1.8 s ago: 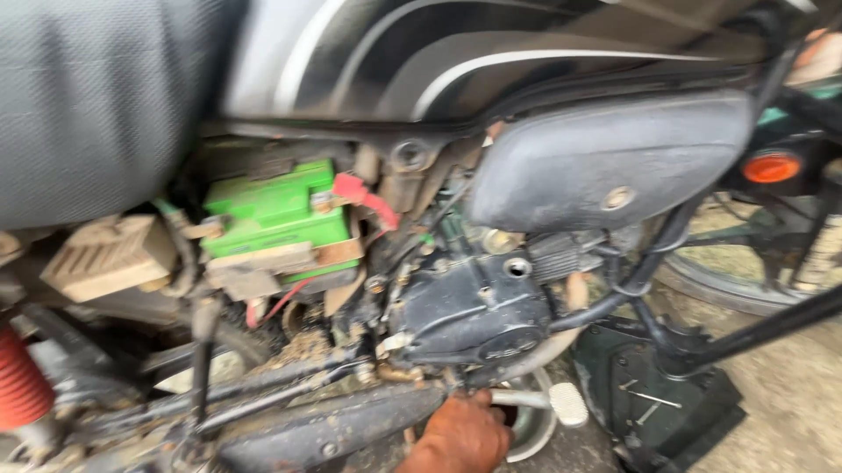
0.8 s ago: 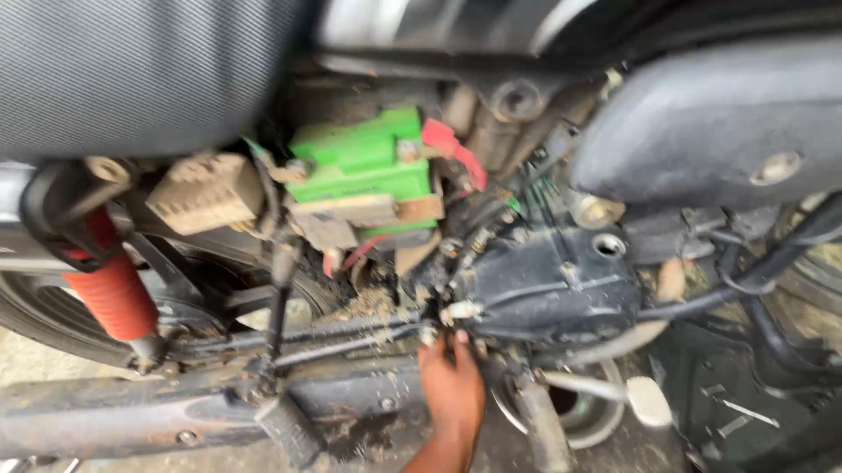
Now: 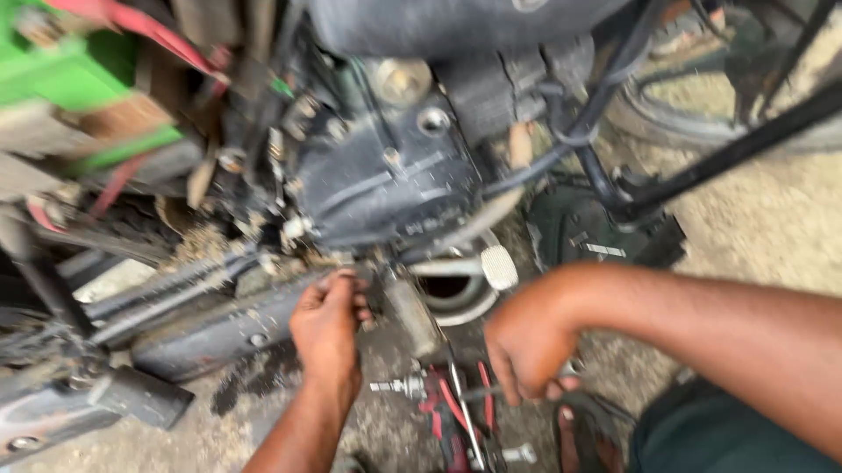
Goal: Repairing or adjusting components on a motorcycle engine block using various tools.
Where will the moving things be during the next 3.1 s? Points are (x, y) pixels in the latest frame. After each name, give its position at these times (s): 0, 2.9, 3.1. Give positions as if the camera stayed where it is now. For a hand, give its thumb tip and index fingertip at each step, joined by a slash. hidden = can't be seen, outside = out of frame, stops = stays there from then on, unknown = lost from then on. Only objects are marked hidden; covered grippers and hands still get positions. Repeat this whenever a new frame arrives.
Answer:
T-handle socket wrench: (466, 410) (503, 270) (521, 283)
left hand: (349, 276)/(353, 272) (523, 284)/(526, 284) (531, 286)/(535, 278)

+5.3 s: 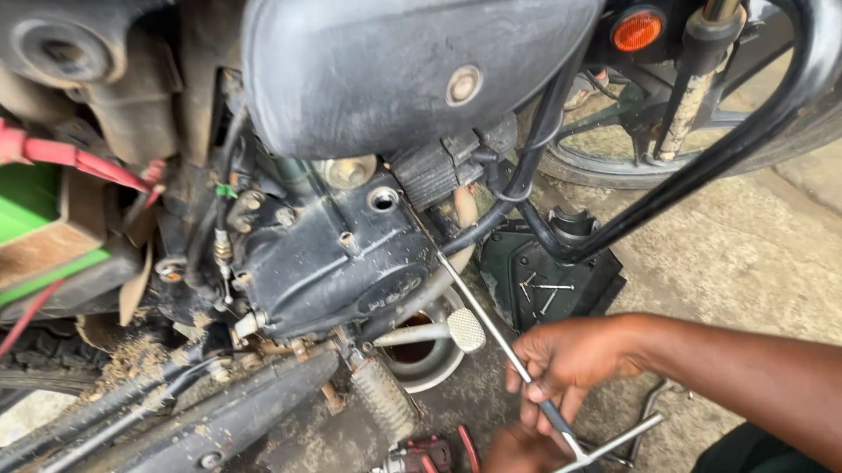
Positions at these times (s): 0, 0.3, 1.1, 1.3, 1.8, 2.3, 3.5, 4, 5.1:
T-handle socket wrench: (516, 360) (511, 348) (529, 348) (529, 351) (524, 354) (523, 348) (495, 373) (456, 387) (461, 401)
long silver engine cover bolt: hidden hidden hidden hidden hidden hidden (444, 240) (440, 259) (532, 254)
left hand: (514, 452)/(527, 458) (511, 332)/(528, 329) (491, 311)/(500, 307) (496, 306)/(503, 310) (499, 312)/(506, 308) (488, 304)/(496, 304) (499, 359)/(502, 355) (459, 368)/(464, 364) (447, 348)/(427, 322)
right hand: (532, 393)/(517, 389) (518, 386)/(508, 384) (537, 385)/(527, 383) (550, 383)/(514, 374) (551, 389)/(536, 375) (528, 387)/(523, 382) (450, 243)/(446, 254) (447, 262)/(455, 280) (491, 457)/(492, 458)

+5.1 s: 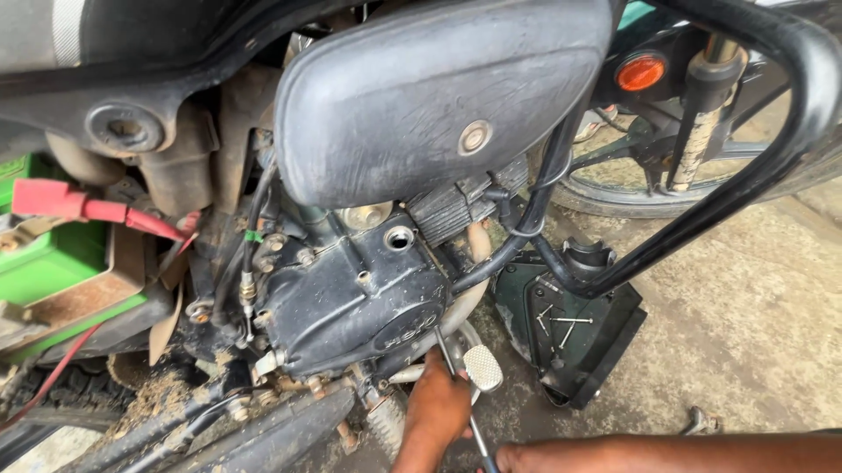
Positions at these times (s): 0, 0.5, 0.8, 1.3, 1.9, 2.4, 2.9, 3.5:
T-handle socket wrench: (475, 431) (484, 411) (486, 407) (493, 406) stops
left hand: (462, 377)/(441, 350) (433, 337)/(430, 330) (431, 329)/(437, 314) (435, 327)/(444, 315) (437, 321)/(443, 306) (439, 321)/(447, 310) (439, 315)/(442, 302) (442, 314)/(443, 302)
right hand: outside (528, 464)/(526, 463) (518, 464)/(514, 457) (526, 460)/(523, 454) (526, 472)/(518, 460) (524, 469)/(511, 452) (517, 452)/(502, 440) (514, 447)/(498, 437)

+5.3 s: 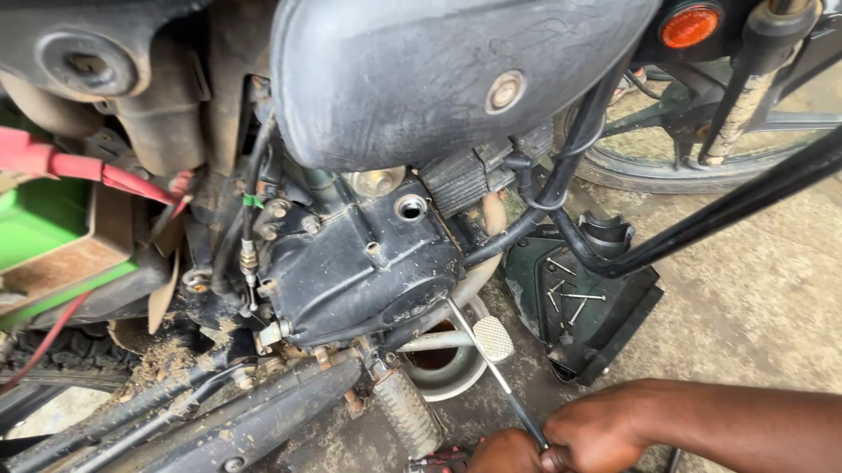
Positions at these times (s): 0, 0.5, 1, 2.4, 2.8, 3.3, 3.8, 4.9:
T-handle socket wrench: (509, 393) (510, 396) (498, 371) (507, 383) (502, 379) (503, 385) (497, 392) (500, 394)
right hand: (546, 466)/(580, 467) (556, 472)/(571, 464) (537, 447)/(561, 441) (524, 410)/(510, 409) (516, 412)/(502, 410) (512, 420)/(501, 410) (512, 421)/(506, 410) (521, 439)/(517, 435)

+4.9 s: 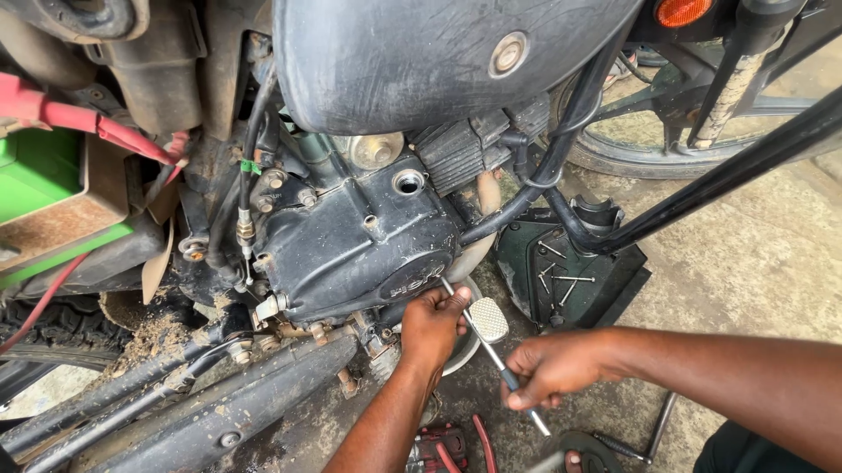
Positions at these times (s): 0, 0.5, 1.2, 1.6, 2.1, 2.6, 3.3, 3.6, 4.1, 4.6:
T-handle socket wrench: (499, 363) (496, 367) (498, 373) (500, 365) (497, 373) (500, 377) (504, 376) (501, 381) (504, 375) (498, 381)
left hand: (464, 289)/(468, 296) (460, 291)/(462, 289) (454, 291)/(468, 294) (451, 294)/(462, 288) (449, 293)/(464, 293) (448, 286)/(468, 293) (446, 289)/(465, 292) (444, 288)/(462, 289) (447, 286)/(458, 286) (440, 282)/(450, 274)
right hand: (520, 404)/(515, 402) (507, 409)/(509, 406) (510, 404)/(494, 396) (513, 405)/(498, 397) (508, 405)/(495, 400) (504, 402)/(488, 391) (507, 412)/(498, 404) (514, 413)/(498, 399) (522, 421)/(505, 408) (519, 413)/(496, 401)

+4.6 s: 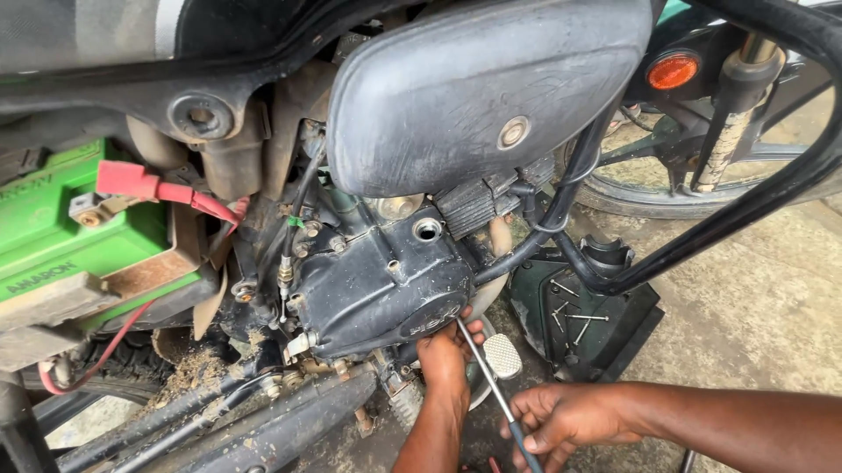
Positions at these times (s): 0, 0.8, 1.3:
T-handle socket wrench: (508, 414) (522, 417) (511, 434)
left hand: (451, 316)/(460, 308) (457, 321)/(462, 318) (469, 364)/(447, 332)
right hand: (528, 446)/(505, 434) (540, 457)/(520, 442) outside

